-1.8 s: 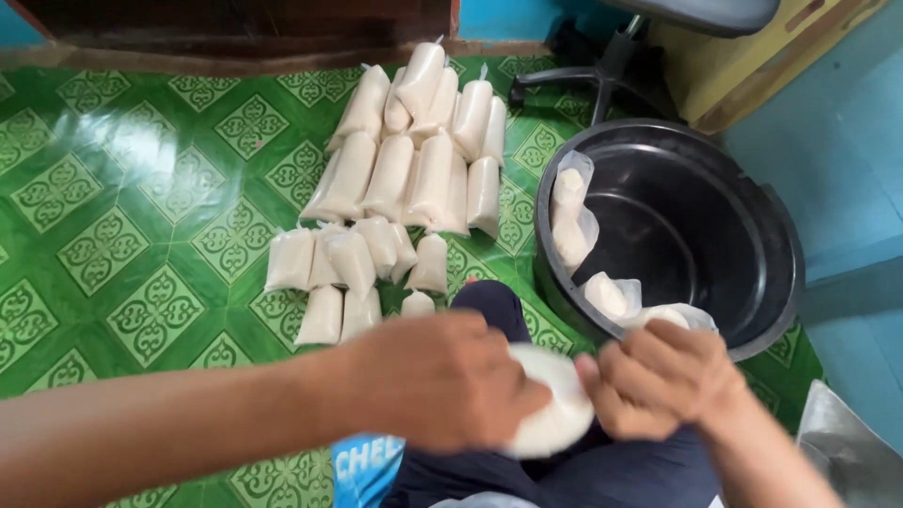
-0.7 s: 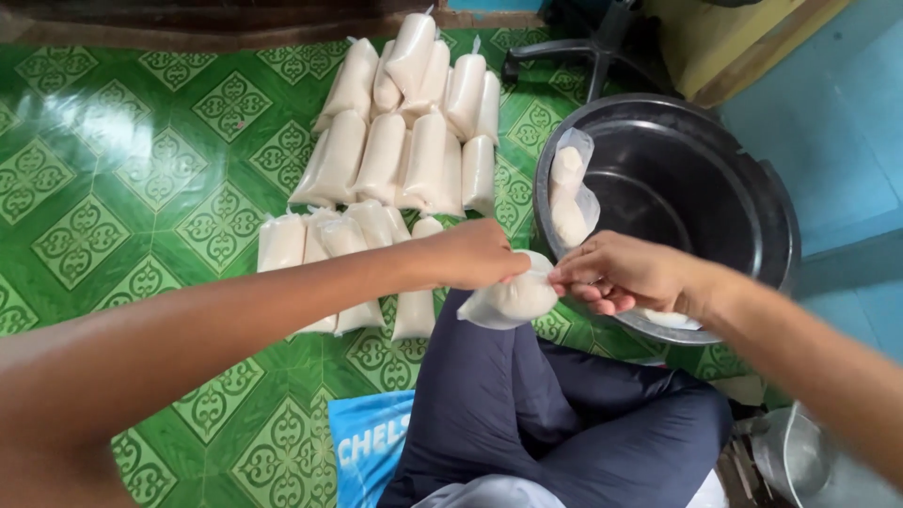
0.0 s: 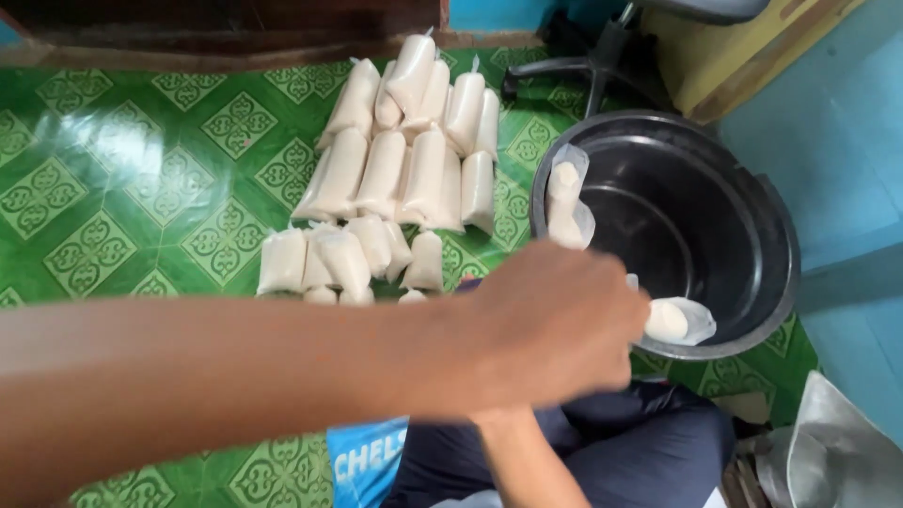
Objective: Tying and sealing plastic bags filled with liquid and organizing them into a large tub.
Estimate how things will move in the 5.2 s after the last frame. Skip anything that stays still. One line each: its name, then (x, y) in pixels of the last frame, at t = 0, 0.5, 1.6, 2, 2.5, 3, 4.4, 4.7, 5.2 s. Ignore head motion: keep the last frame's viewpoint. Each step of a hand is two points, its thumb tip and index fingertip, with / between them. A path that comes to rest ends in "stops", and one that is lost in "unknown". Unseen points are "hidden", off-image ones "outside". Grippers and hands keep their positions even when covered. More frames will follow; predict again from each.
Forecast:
long plastic bag with white filling: (503, 334) (523, 394) (497, 321) (500, 319) (495, 322) (499, 321) (504, 321) (505, 325) (494, 327)
left hand: (598, 360)/(574, 342) (497, 390)/(478, 386) (502, 305)/(465, 327) (490, 299)/(479, 316) (505, 307)/(497, 312) (505, 301)/(496, 290) (506, 311)/(503, 294) (511, 306)/(518, 293) (509, 312)/(508, 306)
right hand: (481, 316)/(501, 321) (564, 347)/(559, 344) (511, 304)/(526, 335) (532, 292)/(538, 324) (517, 312)/(510, 315) (524, 299)/(538, 261) (522, 309)/(516, 312) (518, 307)/(520, 316) (513, 312)/(516, 325)

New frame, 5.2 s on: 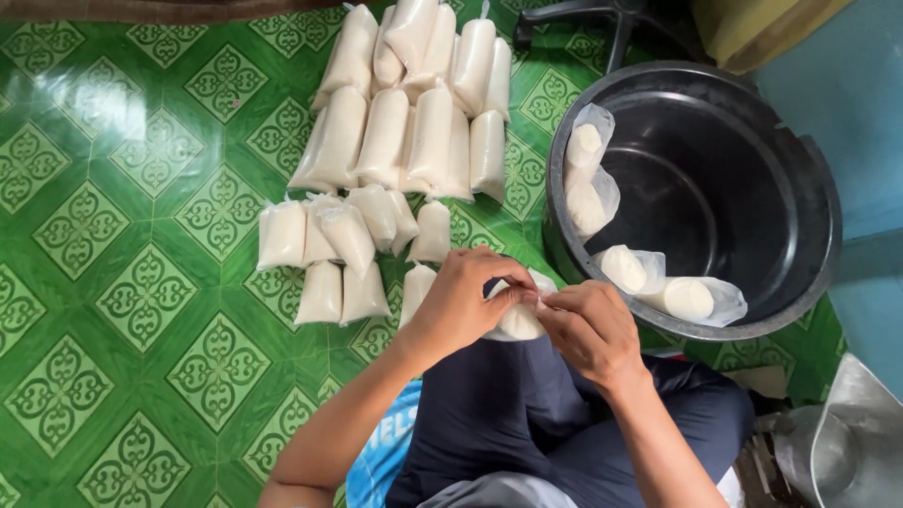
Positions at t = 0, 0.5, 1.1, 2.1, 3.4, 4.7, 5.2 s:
left hand: (535, 295)/(535, 289) (533, 300)/(531, 304) (538, 293)/(528, 291) (521, 297)/(532, 268) (503, 280)/(511, 284) (521, 296)/(531, 291) (522, 293)/(525, 296)
right hand: (541, 299)/(544, 312) (536, 311)/(546, 323) (540, 300)/(537, 310) (556, 321)/(562, 313) stops

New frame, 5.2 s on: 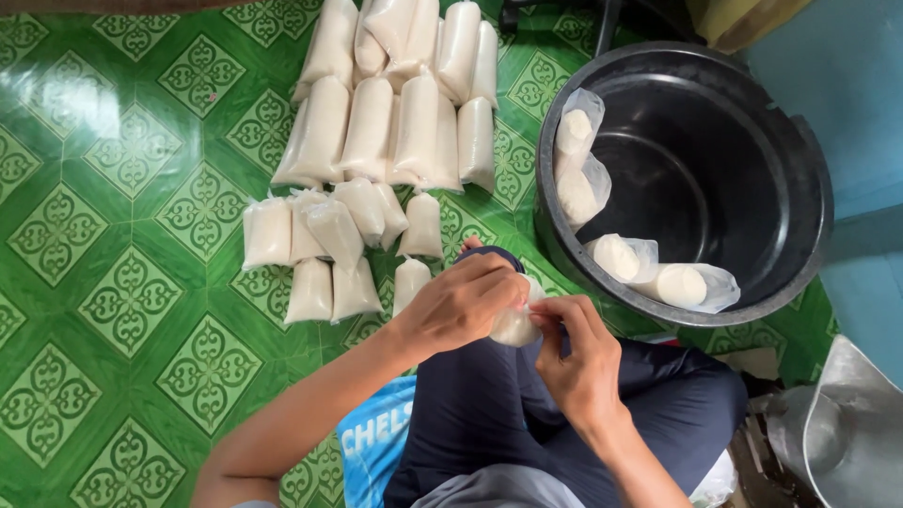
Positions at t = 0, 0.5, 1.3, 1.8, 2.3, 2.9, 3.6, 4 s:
left hand: (514, 294)/(516, 299) (493, 293)/(497, 293) (502, 314)/(518, 312) (540, 310)/(532, 317) (509, 273)/(522, 303) (495, 283)/(496, 307) (515, 294)/(502, 307) (490, 308)/(491, 301)
right hand: (550, 324)/(540, 309) (556, 329)/(537, 320) (537, 332)/(538, 322) (552, 326)/(553, 316) (529, 308)/(538, 316) (533, 310)/(536, 324) (529, 305)/(537, 318) (546, 327)/(531, 315)

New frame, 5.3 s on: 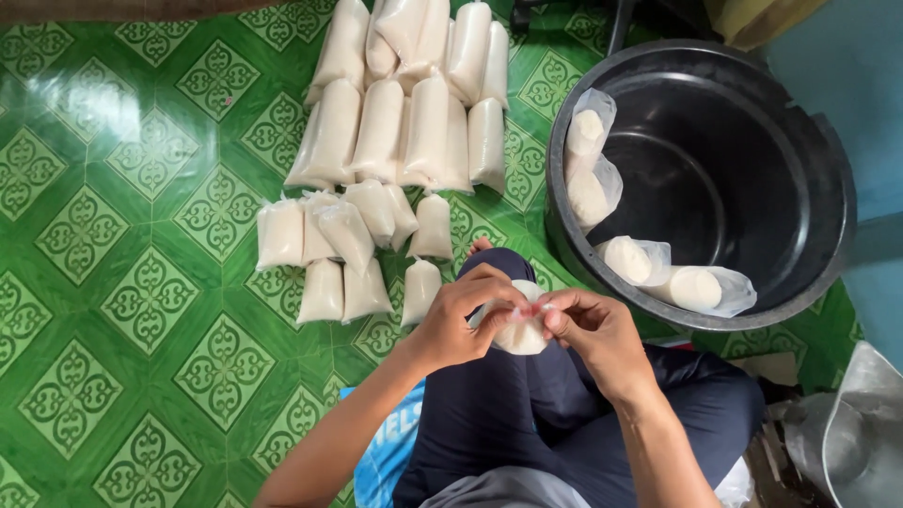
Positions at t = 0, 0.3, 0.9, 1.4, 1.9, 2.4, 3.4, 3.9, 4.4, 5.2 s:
left hand: (519, 306)/(521, 309) (527, 302)/(526, 304) (529, 297)/(527, 304) (536, 301)/(531, 282) (532, 322)/(535, 299) (522, 326)/(536, 303) (513, 313)/(518, 310) (509, 312)/(515, 290) (516, 306)/(520, 308) (500, 307)/(514, 310)
right hand: (541, 312)/(542, 316) (542, 309)/(547, 287) (535, 308)/(535, 297) (557, 296)/(541, 304) (555, 324)/(553, 319) (549, 336)/(552, 320) (541, 337)/(549, 327) (545, 333)/(556, 325) (541, 331)/(545, 324) (556, 344)/(539, 336)

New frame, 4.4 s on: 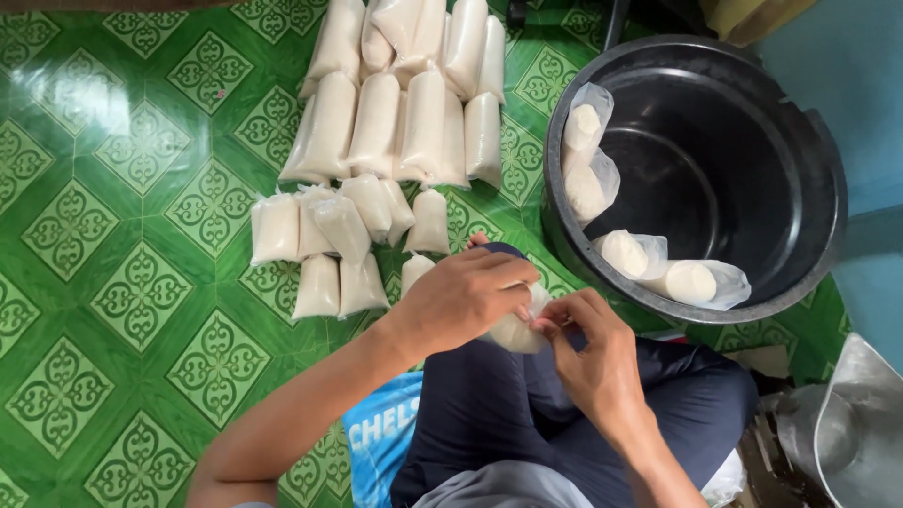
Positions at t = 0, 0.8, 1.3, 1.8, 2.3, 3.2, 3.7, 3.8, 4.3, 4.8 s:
long plastic bag with white filling: (519, 323) (516, 329) (511, 316) (527, 340) (498, 348) (574, 193) (471, 262) (451, 245) (434, 125) (475, 117)
left hand: (515, 302)/(519, 304) (499, 303)/(513, 307) (528, 365)/(516, 279) (540, 378)/(548, 320) (513, 402)/(516, 364) (477, 362)/(511, 331) (459, 328)/(484, 300) (464, 308)/(468, 266) (467, 179)/(428, 157) (502, 160)/(458, 133)
right hand: (539, 327)/(543, 321) (554, 341)/(537, 333) (551, 329)/(552, 319) (541, 364)/(509, 365) (533, 284)/(463, 291) (539, 252)/(553, 154) (488, 302)/(451, 317) (480, 297)/(455, 296) (479, 300)/(490, 270) (481, 300)/(487, 277)

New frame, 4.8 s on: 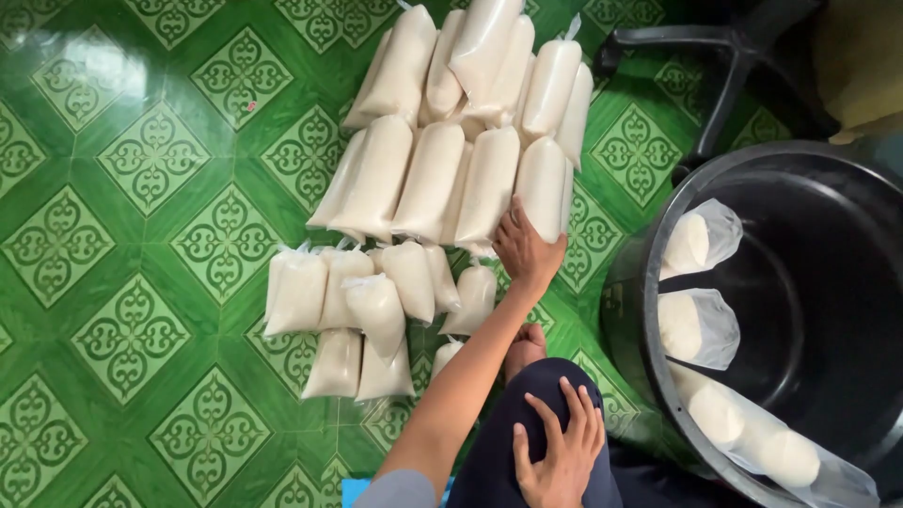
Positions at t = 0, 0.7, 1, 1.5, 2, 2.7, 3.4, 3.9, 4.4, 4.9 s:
long plastic bag with white filling: (540, 186) (528, 207) stops
long plastic bag with white filling: (801, 464) (801, 464) (801, 464) (801, 464) (801, 464) (783, 478) (756, 455) outside outside (612, 487)
left hand: (560, 234)/(515, 196) (551, 258)/(541, 210) (550, 255)/(533, 204) (538, 305)/(520, 266) (478, 446)/(458, 410) (467, 440)/(448, 407) (464, 434)/(445, 403) outside/(568, 447) outside outside/(654, 481)
right hand: (518, 428)/(529, 400) (512, 430)/(520, 401) (509, 430)/(517, 403) (510, 430)/(523, 399) outside/(531, 465) outside/(861, 499) (822, 481)/(807, 472) outside outside outside/(678, 448)

